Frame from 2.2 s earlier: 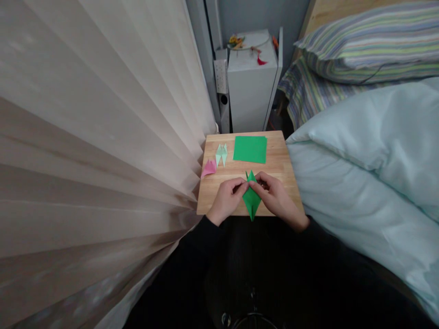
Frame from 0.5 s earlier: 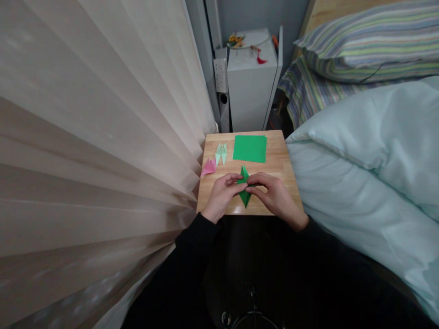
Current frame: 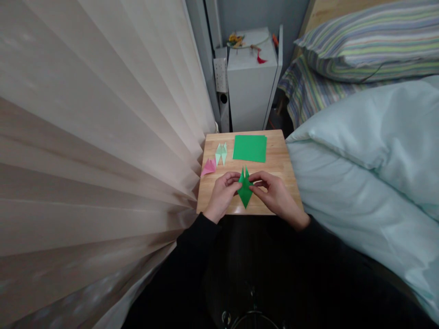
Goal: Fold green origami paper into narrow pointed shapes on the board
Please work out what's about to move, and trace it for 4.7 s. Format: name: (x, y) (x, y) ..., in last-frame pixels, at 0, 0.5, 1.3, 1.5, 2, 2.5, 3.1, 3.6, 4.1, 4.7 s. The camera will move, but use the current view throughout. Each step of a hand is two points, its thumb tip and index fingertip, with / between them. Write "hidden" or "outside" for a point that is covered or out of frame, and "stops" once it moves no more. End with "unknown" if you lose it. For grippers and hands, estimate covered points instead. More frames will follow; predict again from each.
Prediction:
folded green origami paper: (245, 189) (248, 191) (244, 195) (244, 195) (246, 196) (248, 198) (249, 195) (250, 198) stops
left hand: (245, 185)/(243, 178) (251, 184)/(248, 178) (249, 180)/(244, 179) (248, 180)/(246, 181) (247, 180)/(246, 177) (248, 180)/(249, 182) (246, 179)/(247, 181) (252, 183)/(248, 185) (247, 180)/(245, 182) (248, 181)/(247, 185)
right hand: (249, 187)/(247, 183) (247, 186)/(250, 184) (244, 189)/(248, 191) (246, 191)/(249, 193) (248, 184)/(250, 187) (248, 183)/(250, 187) (245, 186)/(246, 188) (244, 188)/(247, 192) stops

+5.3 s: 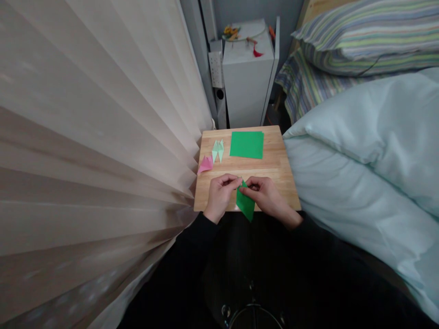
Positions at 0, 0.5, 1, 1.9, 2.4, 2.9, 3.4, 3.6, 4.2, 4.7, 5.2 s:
folded green origami paper: (246, 199) (244, 200) (248, 196) (244, 188) (243, 180) (255, 171) (261, 174) (260, 175) (258, 175) (255, 178) (260, 174)
left hand: (243, 179)/(242, 183) (245, 180)/(241, 182) (241, 176)/(237, 181) (244, 183)/(238, 183) (240, 180)/(236, 187) (249, 182)/(244, 185) (242, 175)/(238, 179) (249, 178)/(244, 179) (245, 175)/(240, 182) (240, 173)/(235, 179) (224, 167)/(225, 168)
right hand: (239, 189)/(243, 193) (239, 189)/(241, 193) (239, 185)/(241, 187) (244, 186)/(247, 185) (247, 177)/(257, 163) (247, 178)/(249, 178) (249, 176)/(253, 172) (248, 177)/(252, 174) (249, 174)/(254, 172) (246, 177)/(251, 175) (253, 172)/(259, 171)

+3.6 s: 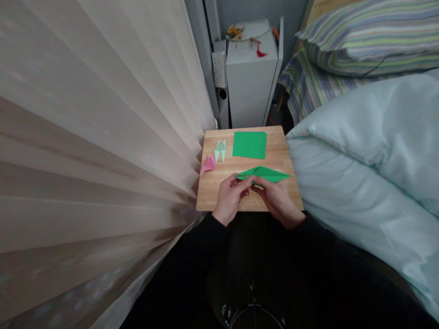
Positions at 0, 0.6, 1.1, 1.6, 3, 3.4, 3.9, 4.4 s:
folded green origami paper: (263, 175) (261, 175) (258, 178) (263, 174) (230, 174) (245, 187) (250, 175) (254, 182)
left hand: (252, 178)/(247, 179) (248, 175)/(243, 182) (242, 173)/(238, 179) (227, 166)/(228, 167) (240, 170)/(237, 168) (255, 190)/(251, 171) (260, 188)/(256, 180) (263, 201)/(262, 190)
right hand: (251, 177)/(254, 174) (252, 174)/(257, 172) (249, 177)/(254, 175) (256, 172)/(262, 171) (235, 191)/(236, 199) (245, 182)/(249, 186) (250, 178)/(254, 181) (254, 173)/(258, 177)

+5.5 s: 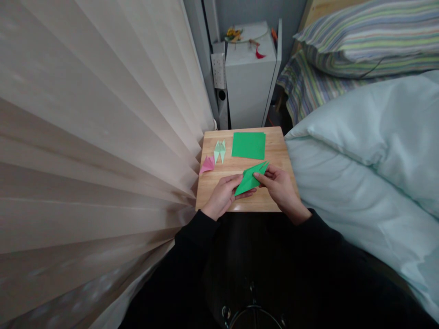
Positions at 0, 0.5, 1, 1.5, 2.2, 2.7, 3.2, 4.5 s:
left hand: (245, 177)/(251, 180) (247, 175)/(244, 174) (243, 176)/(238, 173) (247, 176)/(243, 179) (249, 178)/(249, 175) (247, 177)/(242, 166) (250, 181)/(247, 171) (242, 183)/(239, 177)
right hand: (253, 174)/(255, 173) (252, 176)/(255, 176) (247, 181)/(252, 178) (243, 183)/(248, 181) (250, 177)/(256, 172) (253, 180)/(251, 181) (249, 180)/(249, 174) (249, 178)/(256, 165)

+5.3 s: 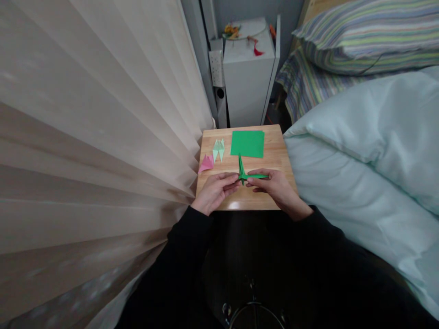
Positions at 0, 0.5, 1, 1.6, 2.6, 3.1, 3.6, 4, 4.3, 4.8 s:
left hand: (238, 177)/(238, 176) (237, 176)/(238, 174) (235, 170)/(221, 156) (244, 177)/(244, 170) (243, 183)/(247, 170) (243, 174)/(244, 178) (240, 172)/(243, 178) (240, 175)/(241, 175) (240, 180)/(243, 169) (241, 175)/(243, 169)

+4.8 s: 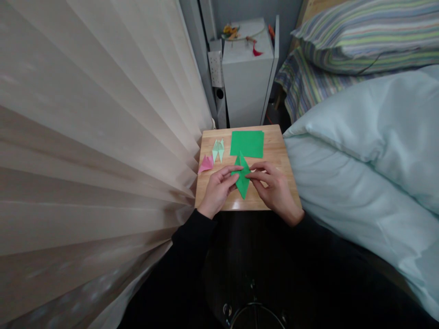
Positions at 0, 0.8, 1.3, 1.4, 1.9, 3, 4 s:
left hand: (241, 176)/(243, 169) (243, 178)/(242, 165) (243, 177)/(235, 159) (245, 178)/(241, 167) (245, 178)/(242, 173) (243, 175)/(236, 171) (243, 175)/(235, 170)
right hand: (253, 177)/(245, 179) (249, 178)/(248, 176) (248, 176)/(254, 173) (248, 176)/(254, 175) (244, 179)/(250, 183) (249, 176)/(253, 182) (247, 174)/(252, 180)

